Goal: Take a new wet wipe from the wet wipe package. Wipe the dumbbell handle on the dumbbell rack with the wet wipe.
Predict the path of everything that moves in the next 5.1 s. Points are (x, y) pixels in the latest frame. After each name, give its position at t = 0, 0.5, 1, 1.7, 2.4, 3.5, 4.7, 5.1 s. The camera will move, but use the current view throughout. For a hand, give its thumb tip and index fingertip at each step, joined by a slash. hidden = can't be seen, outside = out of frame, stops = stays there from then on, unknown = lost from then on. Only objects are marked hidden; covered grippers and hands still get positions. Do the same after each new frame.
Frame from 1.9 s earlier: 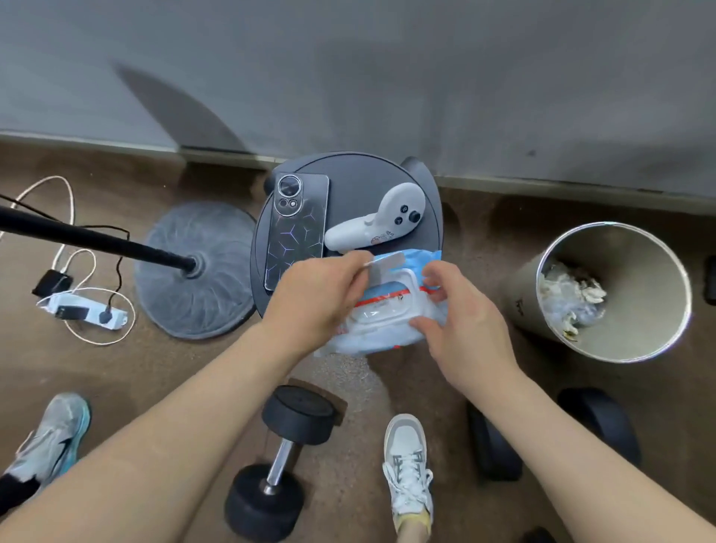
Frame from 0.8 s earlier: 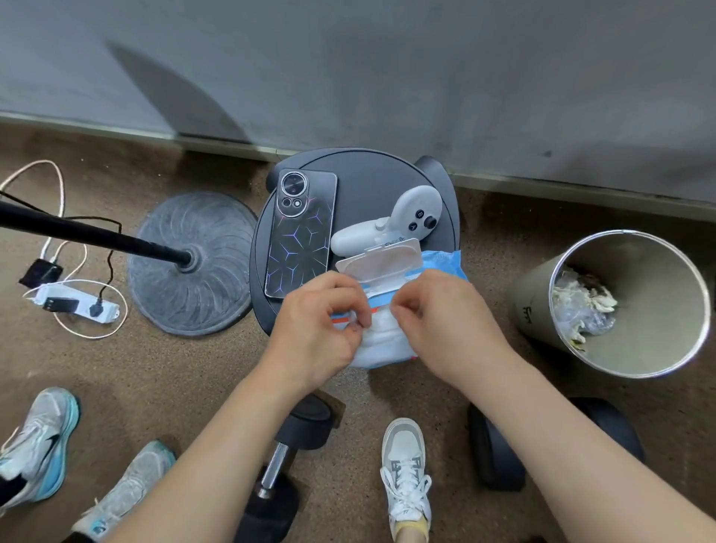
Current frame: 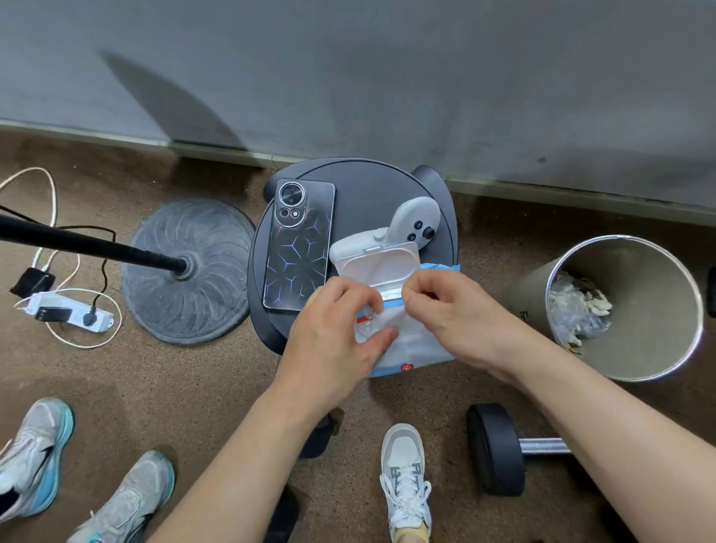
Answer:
blue and white wet wipe package: (401, 322) (402, 323) (391, 325) (412, 309) (401, 321) (396, 308) (414, 330) (414, 330)
white wet wipe: (387, 317) (393, 306) (394, 301) (433, 303) (385, 287) (312, 384) hidden hidden
left hand: (393, 328)/(377, 311) (394, 320)/(382, 315) (397, 302)/(391, 301) (392, 315)/(391, 317) (358, 243)/(360, 260) (370, 297)/(389, 286) unknown
right hand: (402, 299)/(412, 311) (399, 308)/(393, 298) (401, 306)/(380, 285) (485, 270)/(488, 267) (419, 310)/(412, 305) (417, 326)/(405, 315) unknown

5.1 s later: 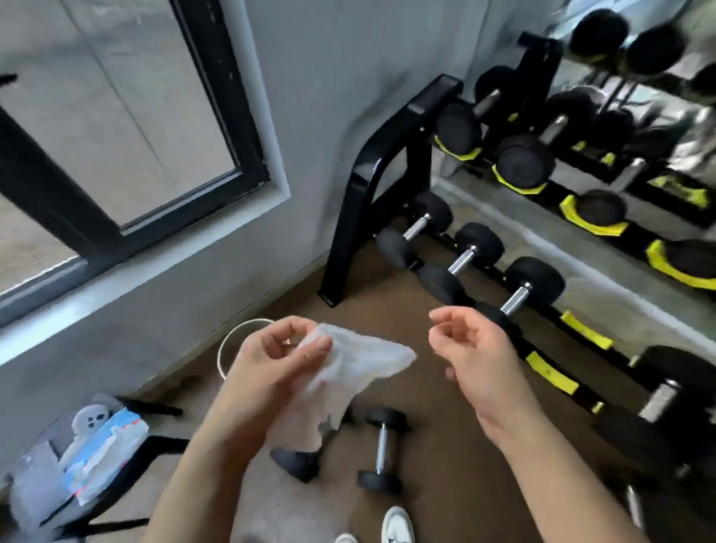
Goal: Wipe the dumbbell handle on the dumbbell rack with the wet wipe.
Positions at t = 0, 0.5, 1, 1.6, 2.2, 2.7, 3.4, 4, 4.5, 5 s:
white wet wipe: (336, 375) outside outside outside outside outside outside outside outside outside
left hand: (348, 337)/(339, 346) outside outside outside outside outside outside outside outside outside
right hand: (432, 337)/(427, 322) outside outside outside outside outside outside outside outside outside

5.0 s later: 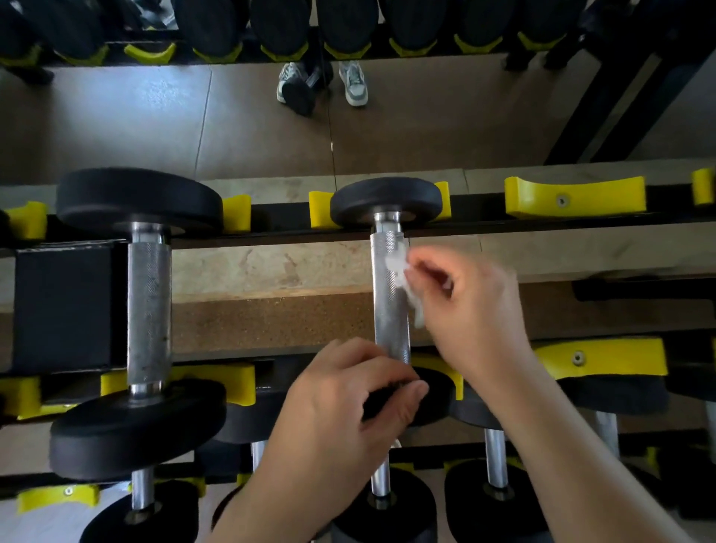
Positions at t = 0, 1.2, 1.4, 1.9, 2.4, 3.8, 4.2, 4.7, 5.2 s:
white wet wipe: (402, 274) (370, 338) (367, 271) (385, 264) (375, 259) (369, 265) (379, 280) (373, 347) (400, 303)
small black dumbbell with chrome handle: (392, 297) (376, 295) (373, 297) (389, 294) (381, 297) (381, 295) (385, 295) stops
left hand: (423, 378)/(419, 376) (359, 418)/(383, 378) (356, 421)/(378, 382) (396, 423)/(412, 409) (377, 411)/(405, 371) (372, 419)/(399, 401) (399, 431)/(404, 380) (368, 368)/(380, 341) (394, 319)/(389, 294)
right hand: (410, 275)/(402, 267) (382, 333)/(371, 322) (378, 264)/(367, 252) (399, 256)/(395, 239) (395, 253)/(382, 247) (382, 272)/(373, 254) (398, 281)/(384, 279) (377, 335)/(362, 334) (391, 277)/(383, 247)

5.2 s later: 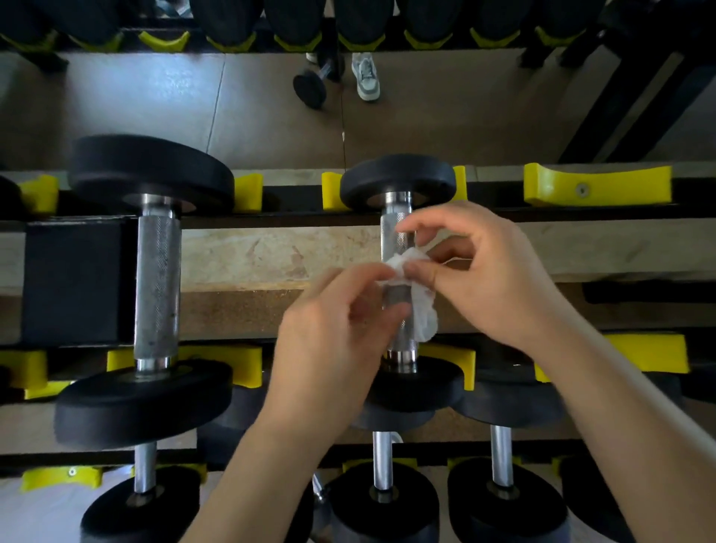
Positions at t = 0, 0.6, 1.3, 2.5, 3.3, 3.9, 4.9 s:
white wet wipe: (414, 286) (441, 296) (408, 292) (388, 257) (389, 251) (360, 225) (382, 312)
small black dumbbell with chrome handle: (399, 280) (399, 280) (399, 280) (386, 287) (405, 285) (381, 285) (398, 287)
left hand: (407, 301)/(403, 275) (385, 266)/(393, 248) (401, 265)/(392, 267) (371, 443)/(387, 386) (419, 410)/(430, 359) (361, 400)/(386, 360) (407, 428)/(430, 393)
right hand: (405, 260)/(398, 227) (471, 270)/(460, 261) (412, 296)/(404, 264) (405, 251)/(394, 243) (406, 248)/(395, 241) (384, 226)/(377, 210) (406, 298)/(391, 288)

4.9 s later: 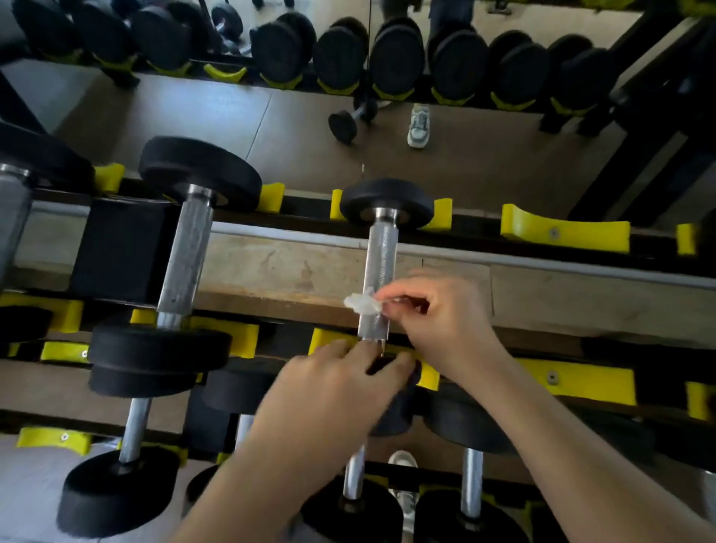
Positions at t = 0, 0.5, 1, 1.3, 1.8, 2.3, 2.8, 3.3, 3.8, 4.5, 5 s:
white wet wipe: (364, 302) (359, 259) (384, 235) (396, 219) (398, 231) (388, 265) (376, 302) (376, 248) (382, 250) (384, 287) (385, 319)
small black dumbbell with chrome handle: (378, 282) (366, 283) (385, 281) (388, 277) (388, 282) (388, 278) (388, 278) (393, 277) (396, 276) (399, 274) (412, 275)
left hand: (366, 392)/(392, 374) (331, 388)/(350, 347) (414, 311)/(394, 300) (414, 299)/(382, 274) (356, 300)/(381, 281) (362, 300)/(374, 279) (387, 306)/(377, 293) (362, 236)/(383, 242) (374, 224)/(389, 222) (392, 325)/(412, 323) (358, 360)/(425, 344)
right hand: (385, 294)/(374, 284) (379, 247)/(369, 240) (407, 232)/(393, 217) (409, 219)/(403, 217) (405, 242)/(404, 232) (377, 321)/(365, 319) (382, 323)/(375, 300) (393, 309)/(389, 296) (398, 311)/(402, 285) (436, 314)/(433, 304) (406, 339)/(382, 319)

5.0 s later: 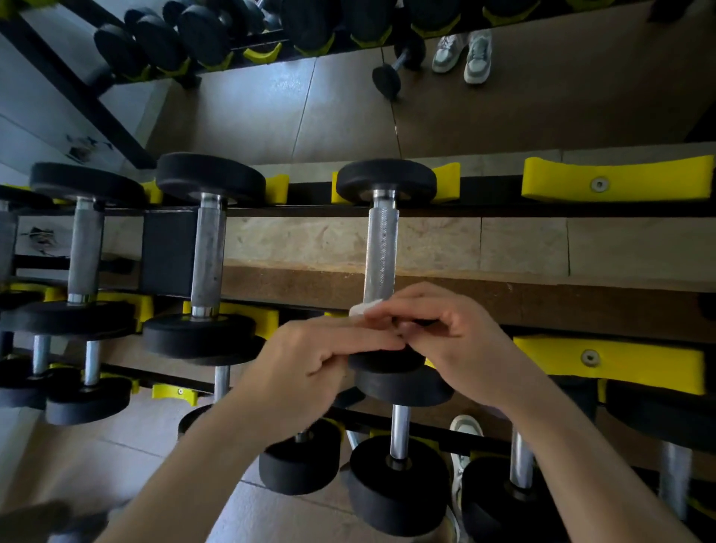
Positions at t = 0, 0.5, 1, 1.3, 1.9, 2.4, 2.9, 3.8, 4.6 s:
white wet wipe: (366, 309) (366, 322) (362, 286) (376, 259) (360, 280) (401, 255) (383, 232) hidden hidden
small black dumbbell with chrome handle: (380, 265) (368, 265) (365, 266) (370, 269) (361, 266) (376, 266) (377, 266) (390, 278) (390, 278)
left hand: (340, 349)/(405, 333) (334, 359)/(363, 326) (368, 395)/(381, 356) (368, 368)/(383, 319) (335, 365)/(373, 333) (391, 288)/(381, 276) (360, 264)/(364, 240) unknown
right hand: (392, 327)/(358, 311) (363, 328)/(358, 323) (374, 292)/(368, 299) (390, 254)/(377, 238) (370, 288)/(361, 285) (419, 248)/(414, 235) (389, 242)/(384, 234) unknown

